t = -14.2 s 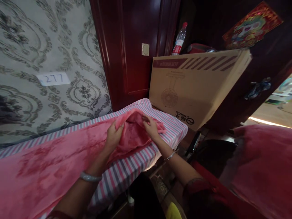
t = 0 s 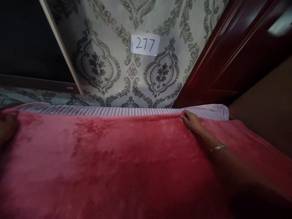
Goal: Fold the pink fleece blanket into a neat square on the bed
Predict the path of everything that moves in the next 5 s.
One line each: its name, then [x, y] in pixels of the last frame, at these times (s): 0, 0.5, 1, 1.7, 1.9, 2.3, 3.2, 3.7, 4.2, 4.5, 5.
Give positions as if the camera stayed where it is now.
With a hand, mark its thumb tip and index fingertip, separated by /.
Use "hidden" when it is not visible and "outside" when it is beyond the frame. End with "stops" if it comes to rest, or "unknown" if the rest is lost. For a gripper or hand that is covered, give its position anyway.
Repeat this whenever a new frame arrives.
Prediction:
pink fleece blanket: [157, 161] [155, 160] [145, 158] [171, 166] [181, 167] [196, 158] [213, 172] [201, 162] [200, 161] [200, 157] [203, 159]
right hand: [180, 117]/[180, 118] [175, 121]/[174, 121] [180, 156]/[173, 146] [172, 165]/[165, 151] [171, 164]/[165, 151] [169, 162]/[163, 150] [171, 159]/[164, 149] [149, 147]/[147, 137] [139, 134]/[137, 122] [150, 132]/[150, 121] [156, 138]/[153, 128]

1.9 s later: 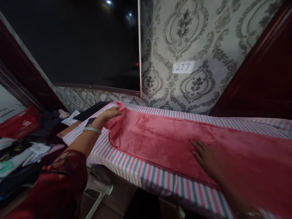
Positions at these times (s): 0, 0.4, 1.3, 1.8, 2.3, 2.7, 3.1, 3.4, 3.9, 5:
pink fleece blanket: [196, 143] [220, 152] [228, 158] [226, 159] [225, 157] [229, 157] [232, 159] [235, 158] [232, 157] [229, 158]
left hand: [126, 113]/[126, 112] [157, 138]/[160, 133] [154, 135]/[154, 129] [165, 164]/[170, 158] [161, 160]/[168, 155] [171, 163]/[178, 159] [174, 165]/[180, 160] [176, 165]/[182, 160] [177, 165]/[182, 161] [175, 156]/[175, 145]
right hand: [193, 150]/[190, 141] [192, 149]/[189, 140] [193, 145]/[189, 138] [177, 132]/[176, 126] [170, 123]/[170, 116] [179, 124]/[181, 117] [183, 129]/[182, 122] [192, 145]/[191, 148] [178, 149]/[172, 144] [178, 133]/[173, 126]

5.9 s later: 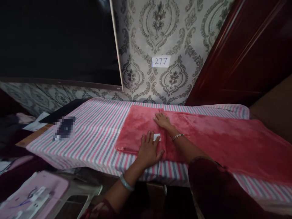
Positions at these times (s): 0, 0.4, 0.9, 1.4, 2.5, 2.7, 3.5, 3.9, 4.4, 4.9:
pink fleece blanket: [196, 139] [196, 139] [196, 139] [196, 139] [178, 130] [180, 131] [188, 135] [184, 137] [170, 131] [163, 136]
left hand: [162, 151]/[158, 137] [156, 149]/[153, 136] [134, 144]/[132, 134] [140, 115]/[137, 111] [133, 108]/[129, 107] unknown
right hand: [153, 118]/[154, 114] [150, 134]/[149, 127] [147, 137]/[149, 128] [145, 131]/[148, 123] [147, 121]/[150, 115] [148, 123]/[150, 117] unknown

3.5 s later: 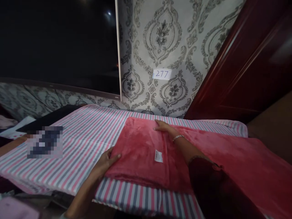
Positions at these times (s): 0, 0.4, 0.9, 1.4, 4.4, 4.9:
pink fleece blanket: [192, 155] [185, 155] [171, 148] [163, 153] [143, 134] [144, 134]
left hand: [122, 153]/[121, 147] [123, 153]/[124, 146] [100, 142]/[103, 134] [100, 145]/[99, 135] unknown

